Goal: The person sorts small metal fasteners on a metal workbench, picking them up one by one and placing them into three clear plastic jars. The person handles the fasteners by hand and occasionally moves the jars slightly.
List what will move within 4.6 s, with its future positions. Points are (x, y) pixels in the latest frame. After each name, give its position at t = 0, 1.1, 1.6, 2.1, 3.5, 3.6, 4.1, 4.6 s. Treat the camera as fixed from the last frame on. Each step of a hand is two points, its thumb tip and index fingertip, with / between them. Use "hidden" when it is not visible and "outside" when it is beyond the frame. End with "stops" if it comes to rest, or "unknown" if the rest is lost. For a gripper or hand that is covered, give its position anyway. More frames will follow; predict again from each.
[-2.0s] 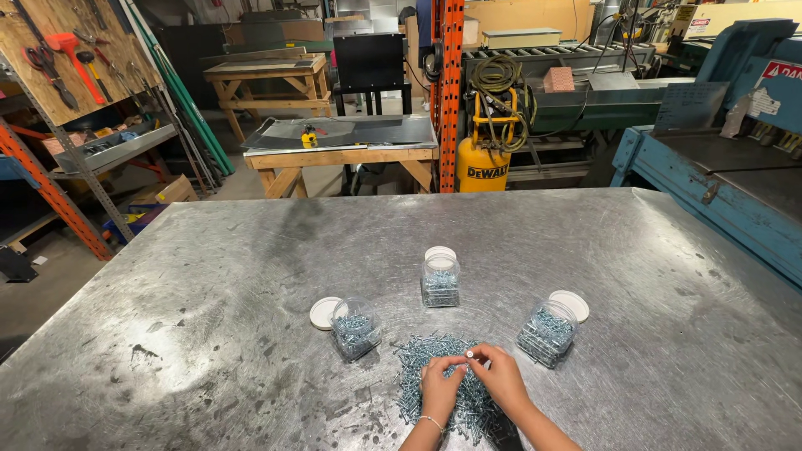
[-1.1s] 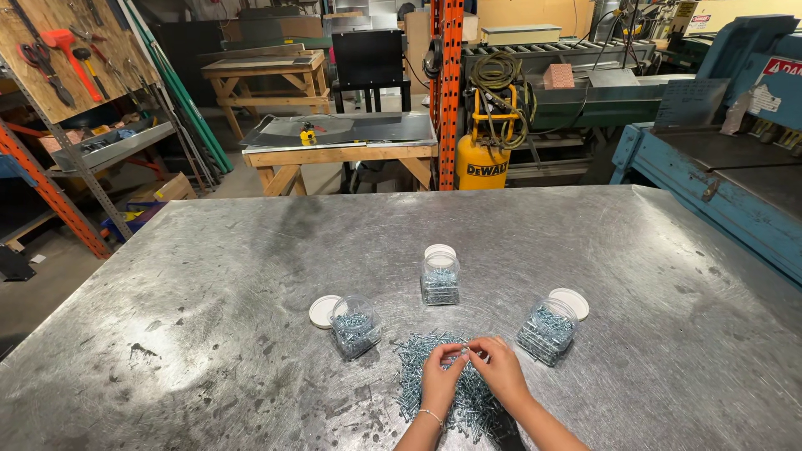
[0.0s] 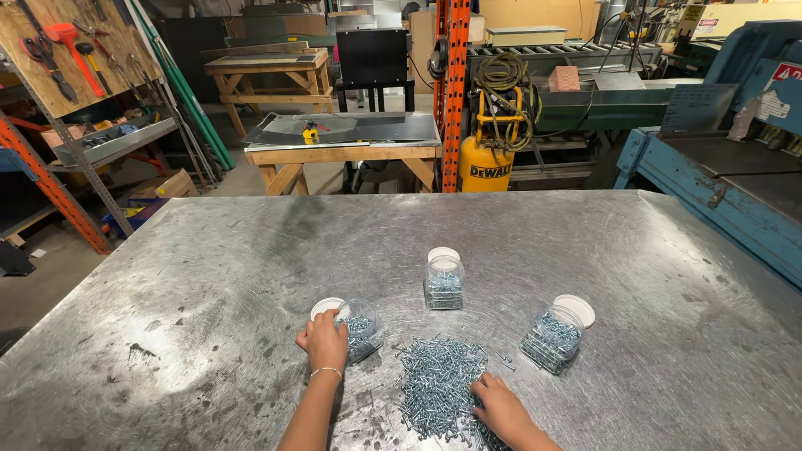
left hand: (343, 324)/(340, 312) (469, 365)/(470, 367) (468, 366)/(464, 363) (473, 374)/(476, 351) (478, 360)/(476, 350) (478, 360)/(476, 350) (468, 349)/(465, 344) (467, 345)/(463, 344)
right hand: (475, 413)/(471, 395) (470, 362)/(466, 359) (470, 365)/(468, 361) (472, 357)/(473, 354) (475, 359)/(470, 353) (475, 359)/(471, 353) (465, 357)/(465, 355) (472, 348)/(472, 346)

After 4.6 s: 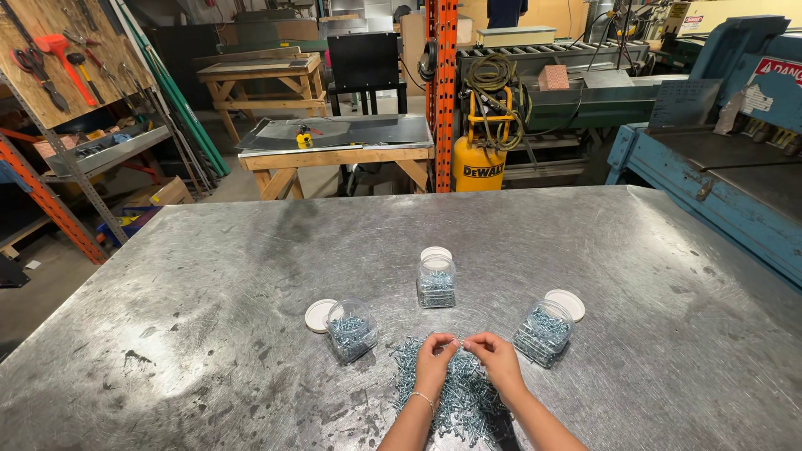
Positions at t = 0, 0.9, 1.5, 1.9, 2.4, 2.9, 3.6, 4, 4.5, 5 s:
small silver screw: (461, 343) (464, 343) (463, 344) (523, 340) (552, 323) hidden hidden hidden hidden hidden
left hand: (458, 341)/(455, 340) (467, 346)/(466, 338) (465, 345)/(464, 332) (445, 387)/(447, 372) (436, 390)/(440, 384) (450, 368)/(451, 366) (471, 346)/(468, 332) (470, 344)/(467, 341) stops
right hand: (464, 344)/(464, 343) (464, 348)/(463, 347) (464, 348)/(464, 349) (525, 340)/(522, 338) (554, 321)/(552, 330) (490, 363)/(483, 357) (467, 346)/(464, 345) (465, 345)/(462, 343) (464, 345)/(463, 345) (471, 340)/(473, 341)

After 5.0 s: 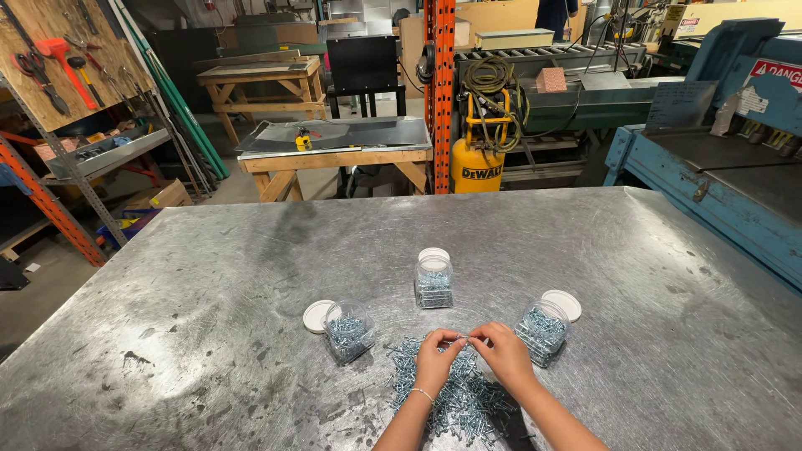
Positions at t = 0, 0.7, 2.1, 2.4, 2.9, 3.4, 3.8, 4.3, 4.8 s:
small silver screw: hidden hidden hidden hidden (471, 372) (457, 356) (455, 349) stops
left hand: (464, 340)/(461, 340) (469, 341)/(468, 336) (437, 295)/(435, 284) (442, 369)/(441, 357) (450, 385)/(448, 374) (465, 368)/(462, 371) (458, 352)/(455, 353) stops
right hand: (468, 339)/(470, 340) (466, 343)/(464, 343) (470, 375)/(473, 368) (467, 418)/(466, 388) (473, 373)/(469, 373) (459, 356)/(455, 352) (457, 353)/(454, 343) (458, 352)/(456, 344) (465, 346)/(463, 346)

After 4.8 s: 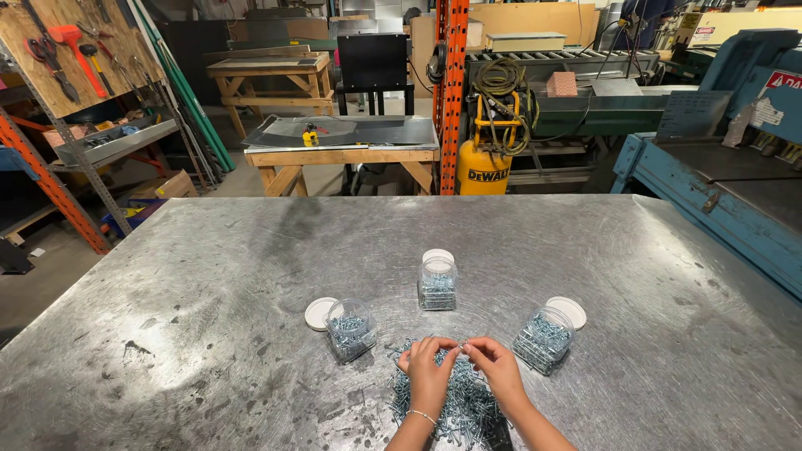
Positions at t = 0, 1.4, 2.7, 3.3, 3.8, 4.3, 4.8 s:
small silver screw: hidden hidden hidden (455, 363) (464, 350) stops
left hand: (460, 349)/(456, 351) (461, 356)/(458, 357) (424, 381)/(422, 376) (453, 366)/(454, 365) (463, 349)/(461, 354) stops
right hand: (465, 348)/(463, 348) (458, 356)/(458, 350) (461, 391)/(455, 383) (461, 367)/(461, 368) (466, 353)/(465, 354) stops

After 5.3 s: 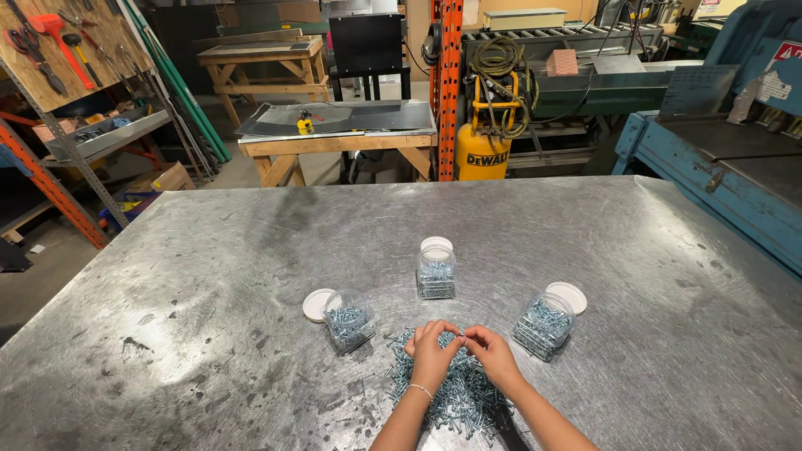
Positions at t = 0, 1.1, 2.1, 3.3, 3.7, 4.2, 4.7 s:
small silver screw: hidden hidden hidden hidden (465, 378) (459, 351) (458, 336)
left hand: (466, 337)/(460, 338) (458, 329)/(457, 332) (454, 332)/(451, 330) (376, 325)/(384, 319) (450, 378)/(453, 368) (457, 357)/(459, 356) (461, 336)/(459, 341)
right hand: (462, 339)/(459, 338) (461, 332)/(460, 332) (453, 336)/(452, 336) (454, 405)/(453, 372) (469, 385)/(465, 380) (460, 350)/(460, 347) (460, 336)/(461, 332)

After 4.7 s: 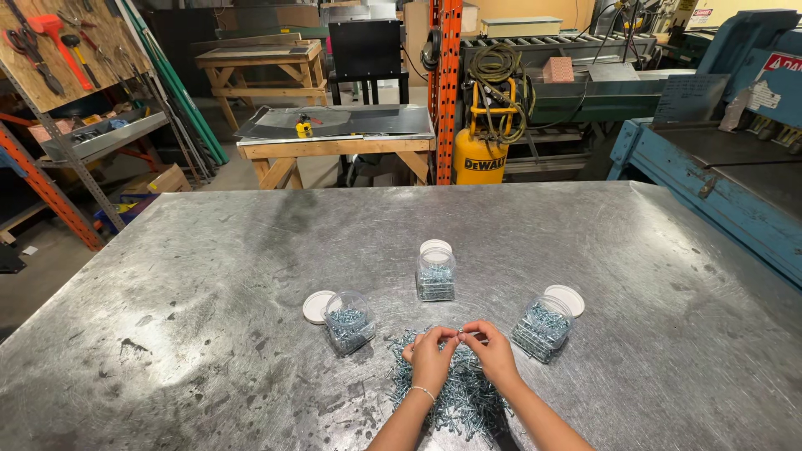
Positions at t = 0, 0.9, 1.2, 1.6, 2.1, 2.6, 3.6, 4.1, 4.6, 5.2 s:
small silver screw: (459, 335) (461, 325) (461, 327) (460, 327) (462, 328) (458, 325) (460, 324) (526, 328) hidden hidden
left hand: (461, 335)/(459, 340) (461, 326)/(461, 328) (463, 327)/(463, 329) (462, 328)/(458, 328) (463, 328)/(461, 327) (461, 326)/(459, 330) (461, 324)/(460, 326) (439, 362)/(436, 354) (433, 377)/(431, 375) (443, 352)/(438, 348)
right hand: (461, 335)/(461, 332) (458, 330)/(455, 330) (461, 333)/(457, 333) (463, 333)/(458, 331) (462, 330)/(460, 331) (460, 326)/(459, 326) (460, 330)/(458, 334) (528, 326)/(522, 322) (502, 352)/(497, 346) (466, 364)/(462, 361)

